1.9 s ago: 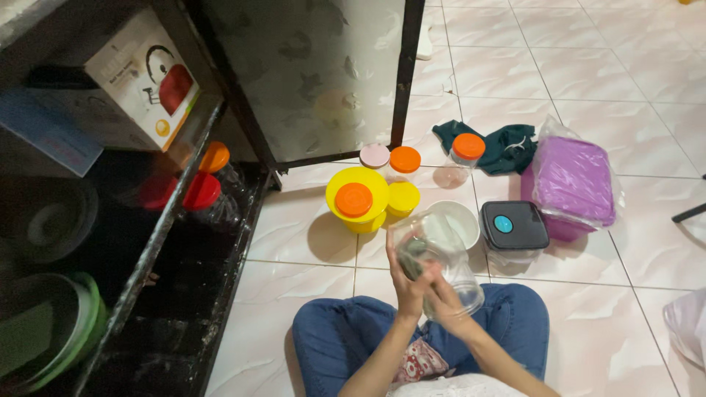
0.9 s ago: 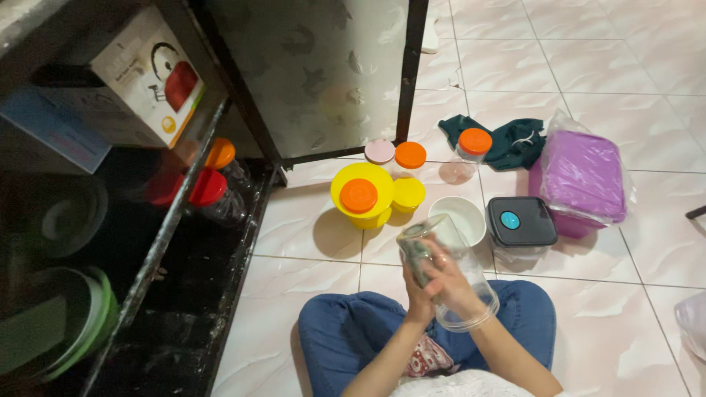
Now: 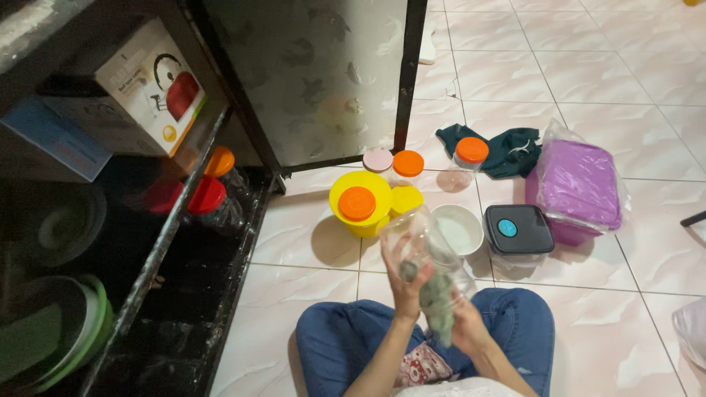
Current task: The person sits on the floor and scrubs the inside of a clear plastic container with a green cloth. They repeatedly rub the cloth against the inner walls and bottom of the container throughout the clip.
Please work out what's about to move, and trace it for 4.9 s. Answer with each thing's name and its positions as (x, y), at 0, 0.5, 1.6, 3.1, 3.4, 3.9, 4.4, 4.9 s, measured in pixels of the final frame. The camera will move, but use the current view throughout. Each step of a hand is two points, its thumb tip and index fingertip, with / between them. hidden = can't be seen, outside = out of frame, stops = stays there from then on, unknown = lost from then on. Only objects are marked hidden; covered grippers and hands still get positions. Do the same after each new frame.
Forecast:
clear plastic container: (427, 257) (436, 264) (431, 264) (426, 252) (436, 260) (431, 254) (445, 267) (452, 264)
grey-green cloth: (436, 299) (407, 258) (414, 268) (444, 282) (412, 255) (419, 270) (410, 262) (435, 251)
left hand: (431, 269)/(384, 232) (440, 280)/(395, 235) (419, 281)/(391, 234) (429, 265)/(380, 224) (441, 270)/(389, 230) (429, 266)/(383, 229) (440, 286)/(404, 247) (428, 277)/(381, 233)
right hand: (447, 298)/(435, 280) (419, 284)/(412, 263) (428, 306)/(419, 282) (466, 271)/(446, 261) (419, 284)/(412, 261) (424, 303)/(419, 276) (416, 264)/(406, 245) (435, 254)/(434, 231)

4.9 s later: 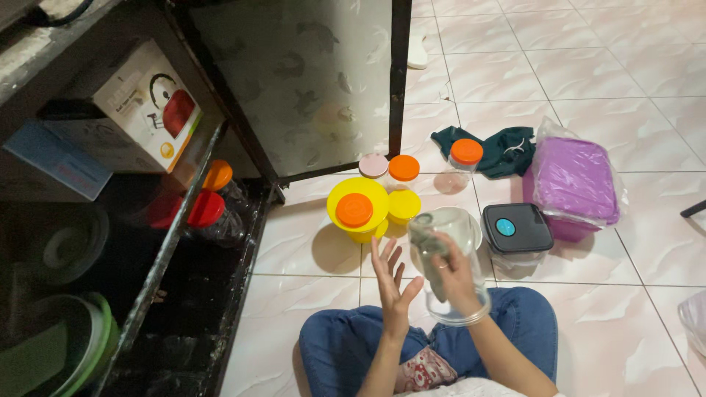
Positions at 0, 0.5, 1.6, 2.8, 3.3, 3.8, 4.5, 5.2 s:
clear plastic container: (448, 267) (429, 271) (421, 274) (425, 277) (443, 280) (444, 283) (435, 277) (446, 282)
grey-green cloth: (430, 255) (419, 272) (385, 256) (391, 253) (441, 278) (464, 304) (465, 319) (405, 263)
left hand: (423, 281)/(376, 239) (426, 276)/(388, 233) (388, 265)/(386, 244) (391, 270)/(382, 242) (411, 272)/(403, 235) (413, 280)/(402, 235) (393, 274)/(390, 230) (409, 277)/(403, 237)
right hand: (431, 258)/(428, 235) (436, 256)/(414, 245) (395, 286)/(386, 263) (402, 294)/(391, 270) (447, 288)/(439, 269) (472, 291)/(453, 280) (477, 295)/(460, 290) (416, 291)/(404, 261)

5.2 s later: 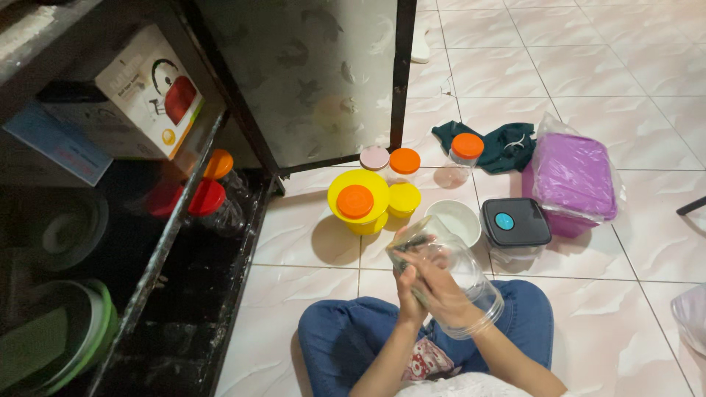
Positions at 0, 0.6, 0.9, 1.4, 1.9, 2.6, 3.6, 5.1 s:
clear plastic container: (446, 276) (454, 283) (461, 264) (423, 242) (442, 254) (440, 250) (442, 252) (414, 231)
grey-green cloth: (405, 257) (424, 272) (450, 252) (433, 281) (410, 239) (431, 250) (455, 271) (414, 265)
left hand: (409, 270)/(403, 230) (408, 271)/(428, 228) (421, 264)/(406, 226) (430, 262)/(383, 220) (451, 274)/(400, 232) (450, 273)/(400, 225) (448, 278)/(400, 227) (421, 254)/(373, 217)
right hand: (415, 284)/(404, 254) (435, 268)/(424, 251) (460, 253)/(453, 236) (451, 277)/(433, 264) (411, 256)/(413, 228) (435, 275)/(436, 255) (473, 261)/(453, 250) (417, 276)/(411, 255)

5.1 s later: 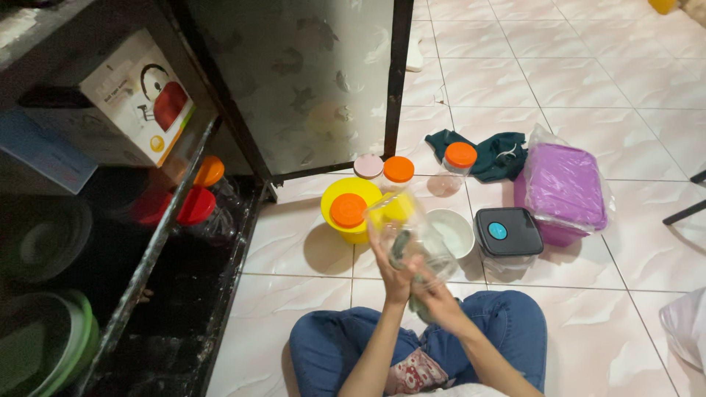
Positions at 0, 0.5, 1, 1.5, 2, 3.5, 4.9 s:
clear plastic container: (410, 237) (418, 239) (419, 244) (424, 241) (416, 241) (419, 239) (430, 245)
grey-green cloth: (410, 271) (394, 218) (419, 268) (396, 228) (436, 281) (399, 253) (465, 245)
left hand: (418, 261)/(370, 223) (425, 256)/(384, 224) (425, 268)/(389, 226) (427, 266)/(389, 230) (421, 265)/(380, 221) (419, 257)/(382, 219) (421, 263)/(378, 226)
right hand: (413, 282)/(407, 261) (393, 248)/(387, 218) (433, 264)/(420, 246) (401, 250)/(398, 219) (451, 267)/(432, 259) (409, 271)/(408, 246) (476, 261)/(471, 236)

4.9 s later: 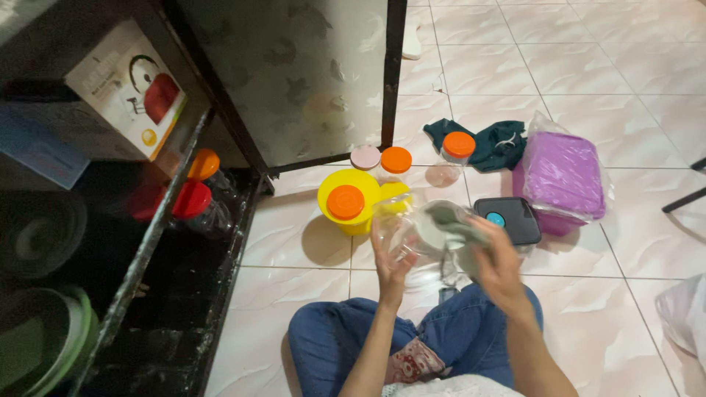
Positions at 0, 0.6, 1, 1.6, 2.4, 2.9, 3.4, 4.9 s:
clear plastic container: (425, 237) (409, 244) (413, 247) (429, 269) (406, 253) (411, 249) (401, 243) (397, 238)
grey-green cloth: (459, 237) (421, 244) (428, 267) (410, 259) (442, 239) (434, 225) (432, 233) (418, 239)
left hand: (416, 255)/(373, 219) (408, 255)/(375, 219) (379, 248)/(377, 217) (395, 257)/(401, 232) (411, 272)/(372, 223) (391, 264)/(373, 233) (393, 253)/(373, 225) (392, 248)/(366, 225)
right hand: (471, 253)/(465, 228) (428, 264)/(415, 237) (445, 289)/(429, 267) (417, 300)/(399, 280) (435, 260)/(442, 231) (437, 240)/(434, 216) (429, 260)/(433, 230) (429, 246)/(432, 225)

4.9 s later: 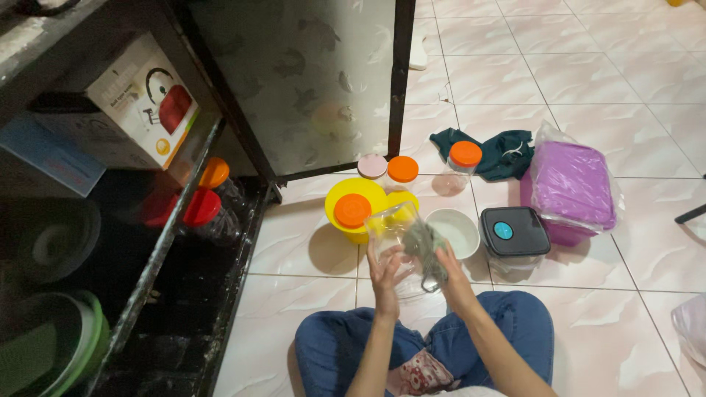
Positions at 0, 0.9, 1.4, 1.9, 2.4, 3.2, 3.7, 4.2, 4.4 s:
clear plastic container: (404, 249) (436, 262) (448, 263) (446, 271) (439, 267) (423, 253) (425, 253) (429, 259) (437, 257)
grey-green cloth: (425, 250) (403, 248) (438, 255) (418, 255) (429, 263) (392, 247) (401, 234) (413, 257) (418, 248)
left hand: (399, 259)/(373, 236) (420, 274)/(402, 244) (428, 273)/(412, 242) (448, 288)/(419, 241) (434, 285)/(418, 241) (409, 276)/(407, 242) (426, 272)/(383, 242) (407, 276)/(417, 244) (415, 280)/(383, 238)
right hand: (436, 258)/(440, 237) (418, 274)/(421, 249) (463, 255)/(441, 245) (420, 261)/(417, 239) (451, 268)/(434, 253) (398, 272)/(386, 246) (402, 268)/(393, 240) (430, 241)/(411, 235) (425, 242)/(416, 226)

